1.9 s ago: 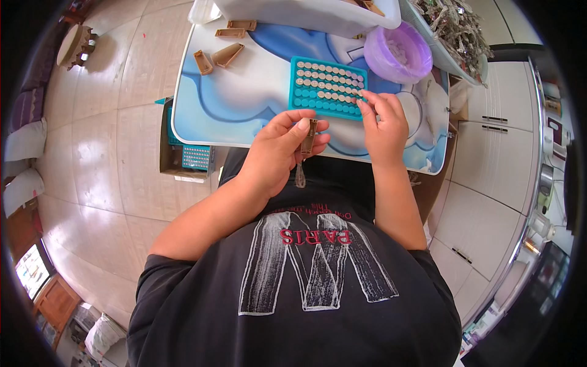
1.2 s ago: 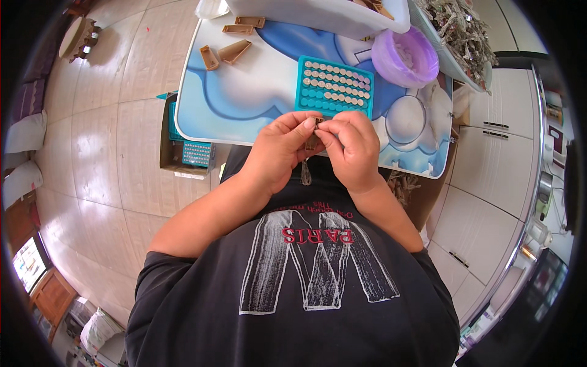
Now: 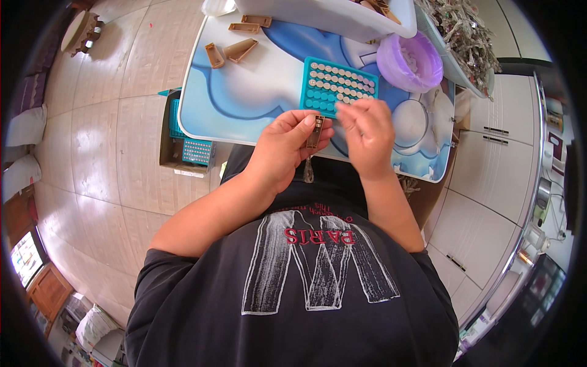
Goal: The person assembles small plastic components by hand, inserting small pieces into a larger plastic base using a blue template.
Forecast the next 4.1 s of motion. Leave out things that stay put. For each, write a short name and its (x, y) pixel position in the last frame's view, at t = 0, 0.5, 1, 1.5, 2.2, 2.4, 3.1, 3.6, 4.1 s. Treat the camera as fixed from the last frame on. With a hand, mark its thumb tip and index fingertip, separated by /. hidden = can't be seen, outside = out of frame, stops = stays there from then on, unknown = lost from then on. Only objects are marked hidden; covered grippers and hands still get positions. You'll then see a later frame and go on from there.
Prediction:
brown plastic base with LED wire: (315, 132) (316, 131) (310, 136) (269, 127) (267, 121) (268, 127) (315, 149) (326, 150) (331, 142)
brown plastic cover shell: (215, 56) (215, 56) (215, 56) (215, 56) (215, 56) (200, 63) (331, 137) (340, 141) (342, 141)
small silver button battery: hidden (328, 112) (314, 120) hidden hidden hidden hidden hidden hidden
left hand: (310, 115)/(319, 115) (310, 113)/(319, 115) (305, 115)/(313, 117) (265, 109)/(275, 109) (263, 103)/(269, 97) (264, 102)/(272, 99) (317, 123)/(331, 124) (331, 124)/(337, 125) (326, 124)/(342, 121)
right hand: (337, 117)/(339, 109) (332, 115)/(340, 111) (319, 127)/(323, 122) (265, 77)/(263, 61) (233, 53)/(231, 45) (210, 61)/(206, 55) (340, 128)/(330, 119) (338, 148)/(346, 131) (338, 161)/(357, 126)

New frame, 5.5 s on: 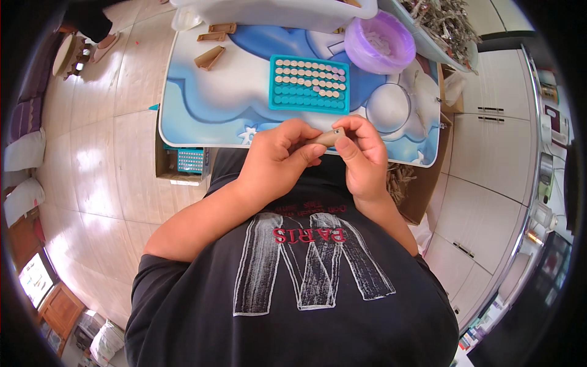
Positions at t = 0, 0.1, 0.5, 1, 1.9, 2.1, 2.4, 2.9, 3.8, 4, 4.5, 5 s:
brown plastic base with LED wire: (323, 141) (322, 141) (311, 146) (306, 143) (302, 130) (301, 133) (303, 135) (305, 139) stops
brown plastic cover shell: (327, 138) (325, 137) (314, 143) (308, 141) (305, 128) (305, 131) (307, 134) (307, 138) stops
small clear plastic tab: hidden hidden hidden hidden (330, 127) (331, 130) (324, 133) (317, 130) (319, 132) (318, 131) hidden hidden
left hand: (322, 149)/(318, 142) (321, 144)/(319, 141) (312, 129)/(322, 135) (307, 126)/(315, 130) (296, 112)/(319, 113) (295, 113)/(320, 115) (296, 117)/(319, 119) (298, 119)/(317, 123) (300, 122)/(318, 129) (300, 122)/(317, 126) (305, 122)/(320, 130) (300, 124)/(313, 136)
right hand: (338, 139)/(335, 127) (337, 138)/(333, 128) (385, 117)/(385, 109) (380, 44)/(373, 41) (334, 137)/(336, 134) (333, 136)/(330, 126) (337, 140)/(333, 131) (325, 135)/(324, 127) (322, 133)/(327, 128) (321, 132)/(325, 128) (325, 128)/(329, 126) (320, 135)/(325, 131)

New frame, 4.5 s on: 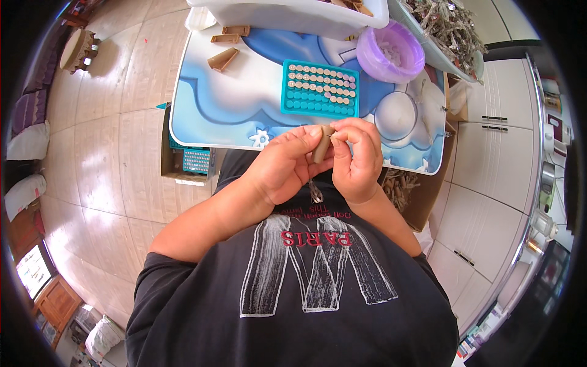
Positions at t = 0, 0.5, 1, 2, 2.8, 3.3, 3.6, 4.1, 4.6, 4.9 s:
brown plastic base with LED wire: (320, 145) (318, 146) (384, 161) hidden hidden hidden hidden hidden hidden hidden
brown plastic cover shell: (323, 144) (320, 145) (386, 158) hidden hidden hidden hidden hidden hidden hidden
silver LED wire bundle: hidden hidden hidden hidden (304, 189) (376, 148) (406, 143) (416, 100) stops
white bin of brown shells: (288, 11) (288, 11) (288, 11) (288, 11) (288, 11) (288, 11) (288, 11) outside outside outside
left hand: (316, 126)/(331, 135) (312, 128)/(324, 141) (343, 110)/(347, 118) outside (320, 133)/(331, 139) (224, 93)/(227, 78) (185, 2)/outside outside outside outside
right hand: (335, 133)/(340, 131) (330, 139)/(336, 136) (406, 152)/(398, 135) (427, 135)/(432, 134) (324, 190)/(329, 185) (393, 146)/(394, 139) (413, 148)/(413, 145) outside outside outside

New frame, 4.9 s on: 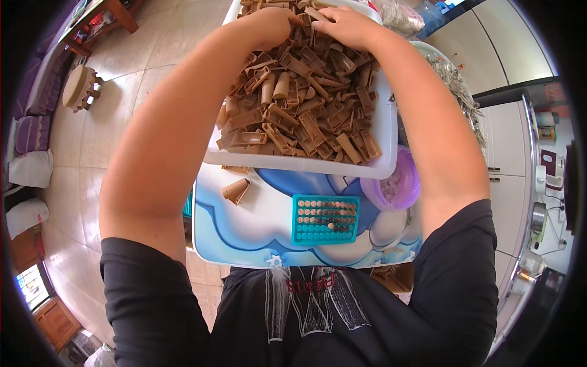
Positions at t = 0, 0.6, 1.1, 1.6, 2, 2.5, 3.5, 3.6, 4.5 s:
white bin of brown shells: (301, 92) (299, 97) (297, 95) (299, 100) (296, 99) (295, 105) (297, 101) stops
left hand: (278, 30)/(301, 24) (272, 40)/(294, 29) (257, 63)/(295, 48) (297, 0)/outside (279, 2)/outside (283, 19)/(299, 13) (278, 52)/(303, 43) (274, 56)/(302, 47) (293, 46)/(306, 42)
right hand: (316, 25)/(315, 12) (302, 59)/(296, 40) (345, 125)/(326, 96) (326, 5)/outside (318, 12)/(315, 15) (318, 19)/(312, 18) (311, 68)/(310, 65) (312, 77)/(309, 69) (315, 61)/(316, 62)

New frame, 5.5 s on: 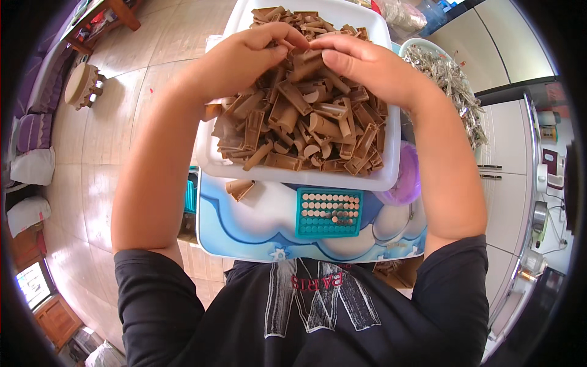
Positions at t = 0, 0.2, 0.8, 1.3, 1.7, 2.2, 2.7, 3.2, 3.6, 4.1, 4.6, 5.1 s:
white bin of brown shells: (301, 99) (299, 98) (304, 93) (304, 93) (304, 93) (304, 93) (293, 89) (285, 93) (289, 94) (290, 93) (289, 94) (296, 92)
left hand: (284, 53)/(298, 50) (289, 77)/(307, 70) (281, 88)/(295, 77) (244, 61)/(253, 32) (249, 178)/(251, 165) (339, 244)/(341, 212) (315, 24)/(282, 14) (314, 45)/(279, 13) (317, 42)/(281, 12) (309, 39)/(280, 11) (293, 22)/(271, 15) outside
right hand: (321, 60)/(312, 50) (326, 111)/(324, 68) (342, 152)/(357, 119) (347, 160)/(350, 134) (355, 163)/(359, 146) (325, 259)/(331, 245) (353, 256)/(358, 251) (345, 258)/(348, 251) (343, 259)/(347, 251) (342, 258)/(352, 248) (342, 259)/(351, 248) (346, 255)/(352, 249)

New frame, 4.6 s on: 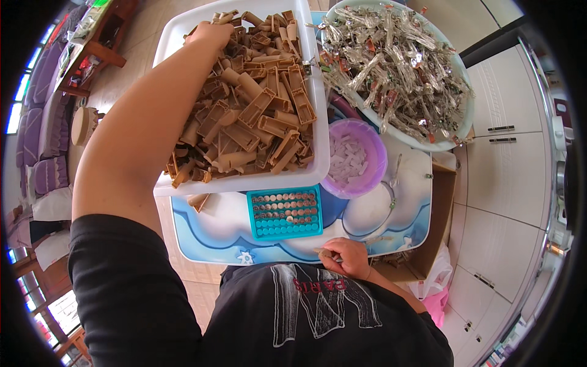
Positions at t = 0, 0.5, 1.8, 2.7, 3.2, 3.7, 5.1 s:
silver LED wire bundle: (393, 195) (393, 195) (393, 195) (393, 195) (393, 195) (393, 195) (308, 289)
brown hollow plastic base: (326, 252) (328, 251) (304, 258) (237, 196) (259, 245) (287, 267) (284, 271)
handful of brown plastic shells: (223, 19) (206, 19) (216, 198) (213, 196) (206, 198) stops
left hand: (229, 30)/(211, 30) (191, 2)/(199, 13) (213, 206)/(181, 182) (243, 240)/(211, 202) (234, 253)/(223, 232) (279, 256)/(294, 253) (281, 264)/(296, 258)
right hand: (319, 258)/(325, 246) (320, 254)/(325, 247) (301, 262)/(304, 254) (240, 186)/(242, 181) (263, 243)/(262, 228) (296, 263)/(295, 255) (308, 275)/(313, 273)

